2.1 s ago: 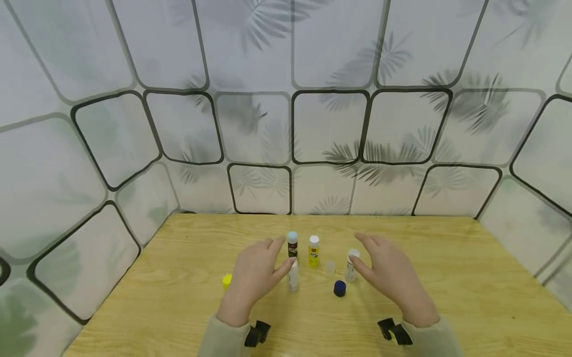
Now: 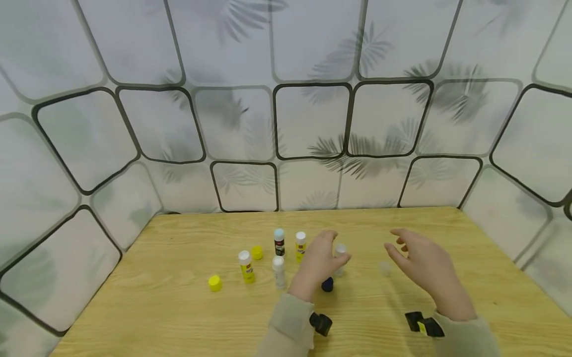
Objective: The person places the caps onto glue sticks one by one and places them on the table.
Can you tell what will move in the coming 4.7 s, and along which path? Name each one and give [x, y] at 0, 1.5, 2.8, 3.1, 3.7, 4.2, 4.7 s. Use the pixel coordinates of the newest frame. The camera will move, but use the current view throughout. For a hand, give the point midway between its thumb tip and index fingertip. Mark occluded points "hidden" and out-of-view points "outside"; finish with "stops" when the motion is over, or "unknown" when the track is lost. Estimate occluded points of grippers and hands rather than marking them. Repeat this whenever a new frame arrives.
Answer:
white glue stick: [340, 258] [339, 259] [341, 242] [339, 243] [311, 246] [300, 242] [300, 242]
left hand: [343, 243] [342, 261] [345, 247] [343, 248] [316, 248] [305, 243] [304, 244]
right hand: [385, 238] [377, 242] [378, 244] [376, 244] [370, 234] [366, 242] [372, 259]

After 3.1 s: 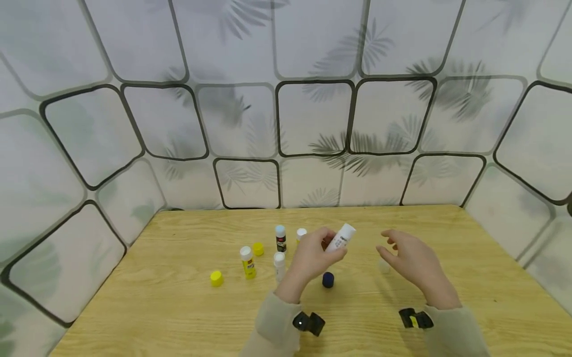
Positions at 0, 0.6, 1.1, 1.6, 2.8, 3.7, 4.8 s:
white glue stick: [340, 240] [311, 242] [300, 238] [301, 238] [298, 235] [303, 239] [313, 245]
clear plastic cap: [384, 266] [384, 266] [384, 266] hidden [375, 249] [351, 229] [337, 236]
left hand: [343, 245] [316, 245] [306, 240] [305, 240] [302, 236] [308, 239] [318, 247]
right hand: [377, 241] [370, 231] [367, 240] [373, 256] [371, 247] [352, 230] [339, 236]

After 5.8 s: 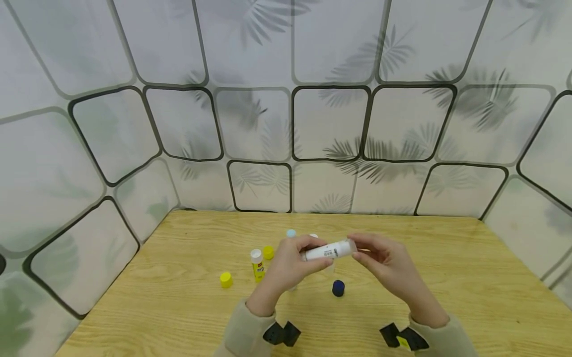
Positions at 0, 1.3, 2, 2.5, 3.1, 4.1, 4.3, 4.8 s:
white glue stick: [327, 252] [329, 252] [334, 252] [340, 253] [340, 253] [367, 240] [374, 238] [384, 243]
clear plastic cap: [349, 246] [349, 248] [352, 241] [353, 239] [353, 240] [381, 227] [384, 227] [391, 232]
left hand: [330, 252] [331, 254] [335, 257] [339, 262] [339, 262] [333, 259] stops
right hand: [350, 246] [350, 248] [352, 238] [351, 239] [346, 241] [374, 227] [378, 226] [386, 229]

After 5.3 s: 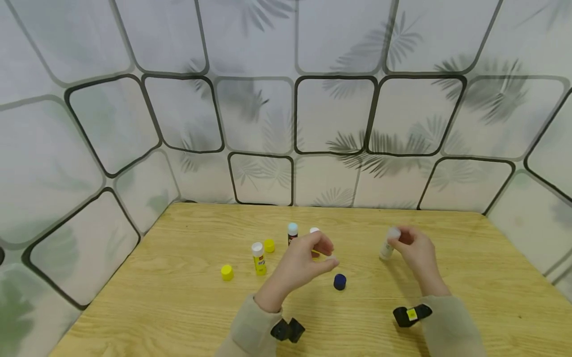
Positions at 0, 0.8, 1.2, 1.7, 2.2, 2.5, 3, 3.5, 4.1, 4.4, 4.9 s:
left hand: [336, 256] [338, 257] [336, 255] [317, 244] [305, 241] [306, 245] [303, 253] [299, 260] [299, 261] [301, 262] [304, 262]
right hand: [391, 232] [392, 232] [394, 229] [397, 225] [399, 222] stops

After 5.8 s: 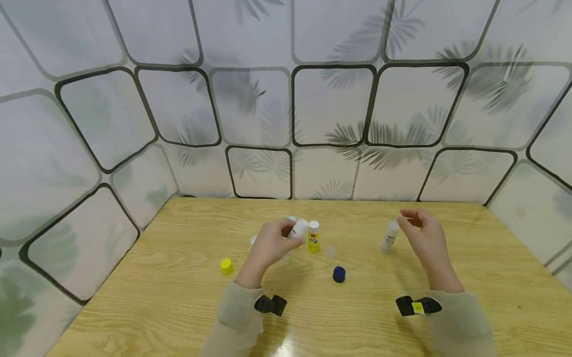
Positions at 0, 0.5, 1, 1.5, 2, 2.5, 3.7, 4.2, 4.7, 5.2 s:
clear plastic cap: [331, 252] [331, 252] [331, 252] [331, 252] [331, 252] hidden [339, 232] [338, 223] [330, 225] [325, 227]
right hand: [399, 212] [391, 211] [364, 210] [341, 224] [330, 241] [323, 250] [339, 230] [337, 221] [329, 223] [324, 226]

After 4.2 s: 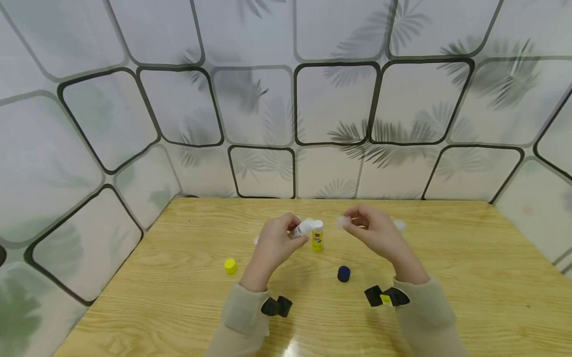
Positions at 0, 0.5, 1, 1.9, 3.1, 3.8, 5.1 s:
white glue stick: [300, 229] [309, 231] [312, 234] [314, 232] [316, 230] [320, 230] [327, 231]
clear plastic cap: [343, 222] [334, 224] [329, 227] [331, 226] [329, 225] [332, 224] [339, 216]
left hand: [305, 232] [311, 235] [315, 237] [316, 233] [319, 229] [323, 228] [330, 236]
right hand: [341, 220] [334, 222] [328, 226] [328, 225] [327, 223] [331, 220] [334, 215]

